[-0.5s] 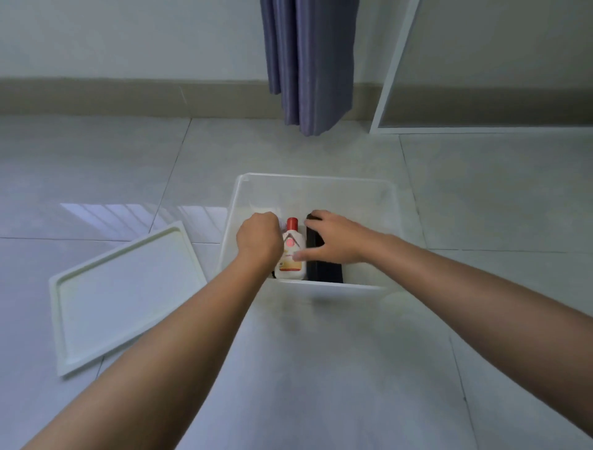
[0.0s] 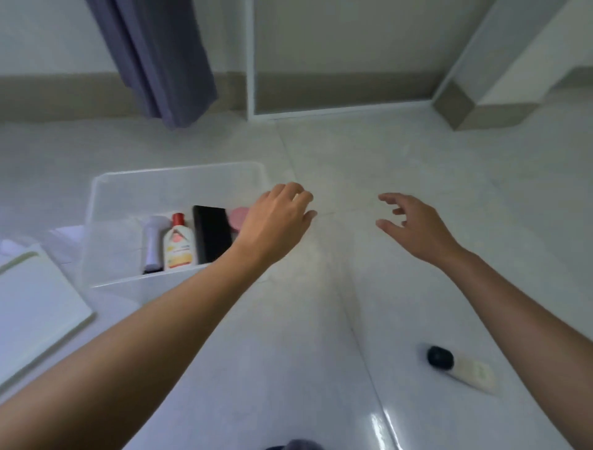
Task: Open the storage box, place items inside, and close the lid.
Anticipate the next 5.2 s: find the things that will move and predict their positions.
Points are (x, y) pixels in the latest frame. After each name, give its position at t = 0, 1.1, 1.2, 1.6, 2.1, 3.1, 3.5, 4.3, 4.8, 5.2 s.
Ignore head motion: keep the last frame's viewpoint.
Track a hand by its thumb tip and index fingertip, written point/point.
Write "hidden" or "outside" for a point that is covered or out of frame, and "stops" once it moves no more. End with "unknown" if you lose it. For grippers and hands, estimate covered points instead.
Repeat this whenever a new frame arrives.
cream tube with black cap: (462, 368) (350, 206) (312, 165) (214, 209) (236, 239) (234, 232) (234, 232) (234, 232) hidden hidden
white rectangular box lid: (23, 314) (23, 314) (23, 314) (23, 314) (23, 314) (23, 314) outside outside (178, 210) (163, 217)
left hand: (314, 208)/(308, 195) (243, 156)/(245, 137) (197, 150)/(200, 130) (131, 186)/(123, 165) (135, 212)/(122, 181) outside outside outside (105, 228)/(100, 232) (70, 251)/(83, 237)
right hand: (378, 222)/(379, 198) (337, 178)/(359, 173) (300, 134)/(325, 132) (206, 188)/(228, 190) (230, 217)/(238, 209) outside (11, 303)/(68, 264) (108, 152)/(148, 117) (244, 209)/(266, 170) (228, 222)/(252, 180)

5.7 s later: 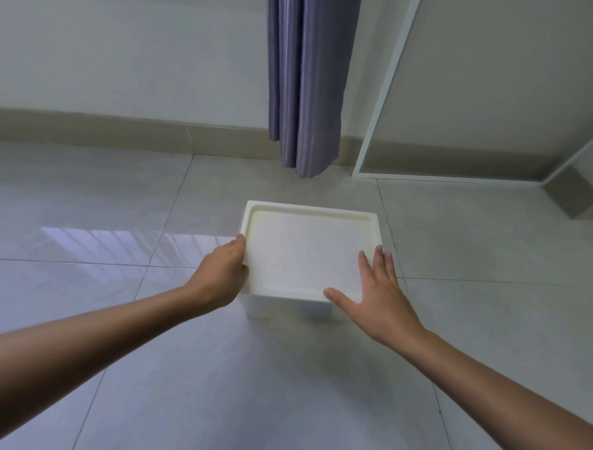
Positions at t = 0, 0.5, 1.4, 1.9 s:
white rectangular box lid: (310, 252) (310, 252) (321, 171) (322, 151)
translucent plastic storage box: (306, 309) (307, 306) (318, 211) (319, 191)
left hand: (239, 258)/(240, 230) (246, 262)/(239, 229) (290, 196)/(266, 171) (289, 172)/(266, 155)
right hand: (327, 288)/(365, 247) (333, 303)/(375, 246) (336, 209)/(362, 177) (346, 191)/(380, 161)

